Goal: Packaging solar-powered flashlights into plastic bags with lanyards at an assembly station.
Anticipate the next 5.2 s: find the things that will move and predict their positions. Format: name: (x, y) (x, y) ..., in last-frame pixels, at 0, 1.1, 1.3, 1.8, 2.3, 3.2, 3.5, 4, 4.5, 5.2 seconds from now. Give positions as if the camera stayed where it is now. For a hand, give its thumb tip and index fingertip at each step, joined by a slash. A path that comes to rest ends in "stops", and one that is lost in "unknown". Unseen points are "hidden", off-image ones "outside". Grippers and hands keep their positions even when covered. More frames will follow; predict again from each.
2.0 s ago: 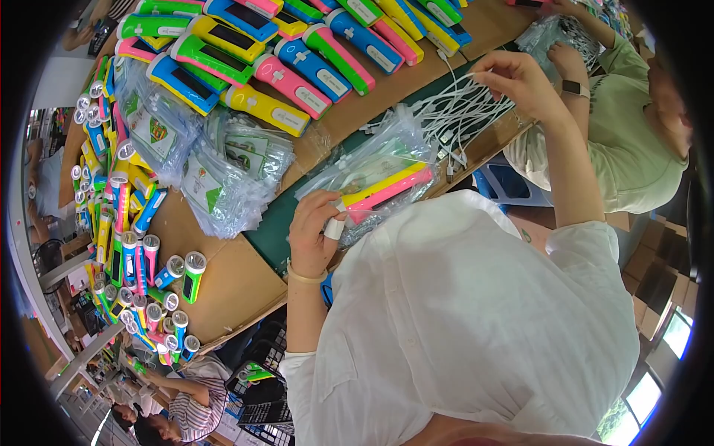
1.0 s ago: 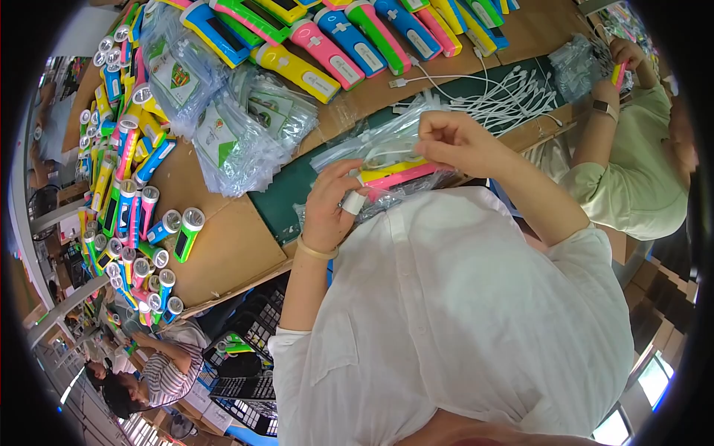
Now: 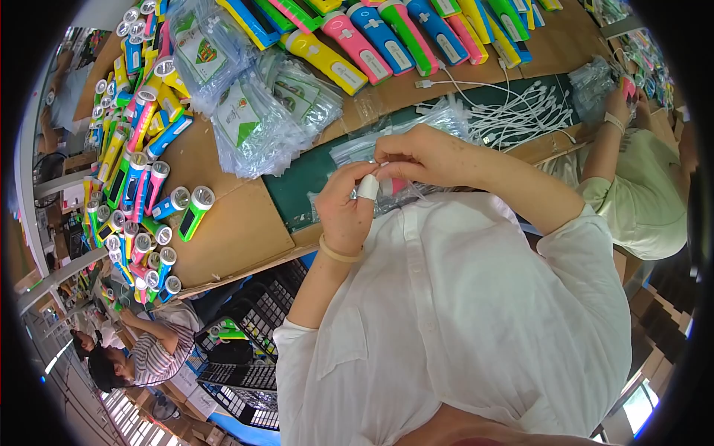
blue and yellow flashlight: (475, 18) (475, 18) (475, 18) (475, 18) (475, 18) outside (451, 144) (439, 118) (439, 125) (439, 164)
clear plastic bag: hidden (427, 152) (427, 152) (407, 157) (400, 181) (427, 180) (422, 180) (419, 176) (420, 188) (423, 157)
left hand: (373, 179)/(372, 167) (393, 152)/(396, 140) (390, 159)/(394, 147) (371, 166)/(369, 157) (373, 177)/(375, 163) (402, 199)/(410, 192) (408, 185)/(406, 177) (395, 183)/(393, 174) (402, 194)/(404, 186) (390, 179)/(386, 170)

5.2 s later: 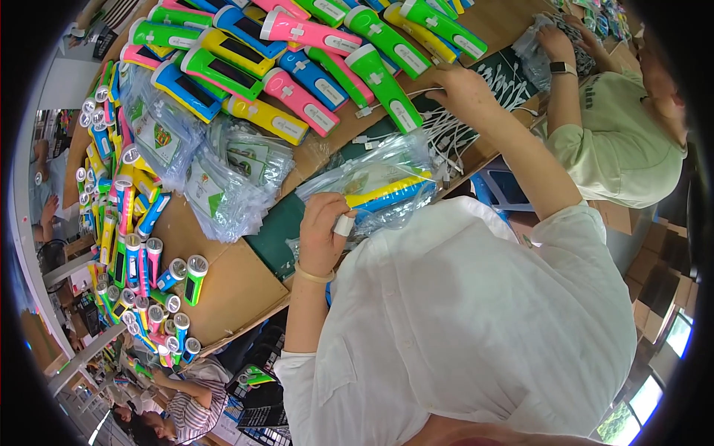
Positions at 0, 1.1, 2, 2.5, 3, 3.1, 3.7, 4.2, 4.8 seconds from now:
blue and yellow flashlight: (385, 194) (377, 201) (355, 228) (392, 111) hidden hidden hidden hidden hidden
clear plastic bag: (379, 184) (381, 186) (362, 218) (406, 83) hidden hidden hidden hidden hidden
white USB cable: (422, 91) (401, 158) hidden hidden hidden hidden hidden hidden hidden
clear plastic bag: hidden hidden hidden hidden (388, 180) (388, 180) (364, 199) (368, 212) (376, 204)
left hand: (353, 214)/(345, 207) (347, 215)/(338, 211) (335, 218)/(333, 209) (333, 195)/(327, 183) (348, 182)/(345, 173) (352, 180)/(349, 174) (326, 212)/(322, 205) (330, 222)/(328, 208) (342, 224)/(350, 211)
right hand: (431, 92)/(429, 83) (430, 155)/(442, 155) (357, 210)/(358, 200) (459, 72)/(458, 76) unknown

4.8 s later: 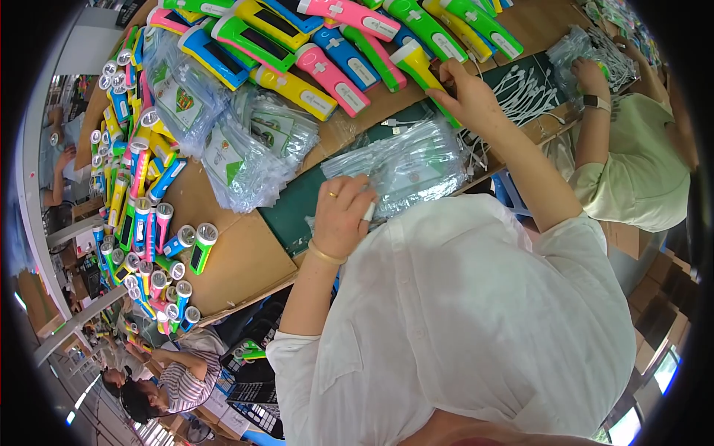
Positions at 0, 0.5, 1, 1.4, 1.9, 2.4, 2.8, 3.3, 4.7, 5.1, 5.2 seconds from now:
green and yellow flashlight: (426, 80) (398, 145) (381, 172) (392, 199) (403, 182) (404, 181) (400, 185) (372, 215) (455, 19) hidden hidden
clear plastic bag: (396, 190) (406, 198) (400, 205) (398, 216) (402, 170) (399, 169) (394, 174) (375, 207) (446, 4) hidden hidden
white USB cable: hidden hidden hidden (451, 102) (450, 100) (448, 115) (407, 173) hidden hidden hidden hidden
left hand: (360, 206)/(370, 194) (378, 215)/(384, 207) (379, 208)/(379, 200) (371, 216)/(382, 208) (360, 203)/(354, 196) (357, 200)/(352, 195) (346, 198)/(337, 189) (345, 208)/(342, 200) (369, 172)/(365, 165) stops
right hand: (432, 94)/(440, 75) (392, 176)/(385, 148) (398, 200)/(375, 170) (420, 200)/(400, 183) (464, 104)/(463, 97) (478, 112)/(474, 119) (433, 156)/(443, 153) (363, 207)/(359, 192) (495, 2)/(492, 8) unknown

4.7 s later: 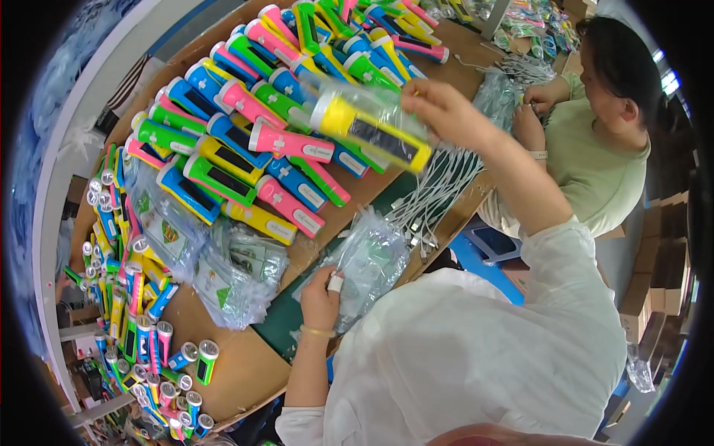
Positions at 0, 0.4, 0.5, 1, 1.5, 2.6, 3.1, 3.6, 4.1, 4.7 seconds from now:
green and yellow flashlight: (359, 141) (359, 141) (359, 141) (359, 141) (359, 141) (347, 228) (364, 286) (370, 280) stops
clear plastic bag: (366, 265) (366, 265) (366, 265) (359, 275) (360, 296) (370, 300) (365, 318) (362, 273) stops
white USB cable: hidden hidden hidden hidden hidden hidden hidden (406, 201) (410, 154) (371, 248)
left hand: (340, 276)/(335, 271) (341, 273)/(335, 267) (339, 276)/(334, 270) (330, 292)/(328, 286) (331, 297)/(325, 290) (357, 312)/(358, 306) (352, 312)/(349, 306) (336, 298)/(332, 292) (335, 301)/(329, 297) (338, 302)/(331, 298)
right hand: (406, 97)/(406, 102) outside (372, 66)/(369, 59) (370, 258)/(368, 254) (357, 280)/(341, 283) (353, 248)/(331, 212) (391, 276)/(369, 267) (409, 198)/(408, 195) (427, 144)/(427, 144) (382, 225)/(395, 224)

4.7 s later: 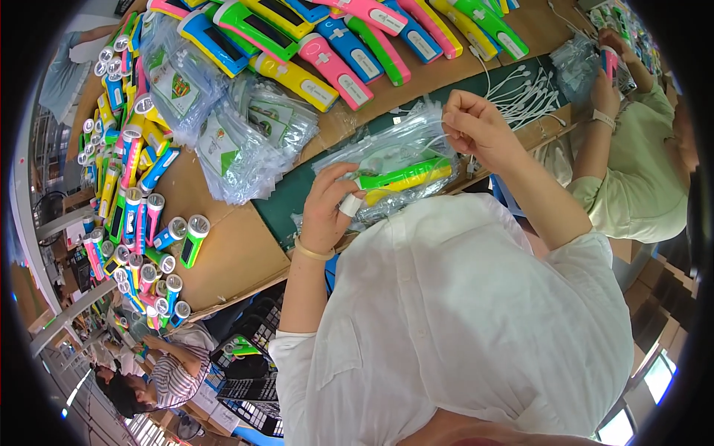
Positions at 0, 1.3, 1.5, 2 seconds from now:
green and yellow flashlight: (405, 180) (414, 164) (477, 23) hidden
clear plastic bag: (399, 167) (400, 156) (494, 15) hidden
left hand: (362, 194)/(356, 187) (327, 175)/(325, 171) (347, 169)/(349, 156) (353, 171)/(356, 158)
right hand: (445, 117)/(458, 123) (460, 136)/(463, 132) (536, 19)/(528, 17) outside

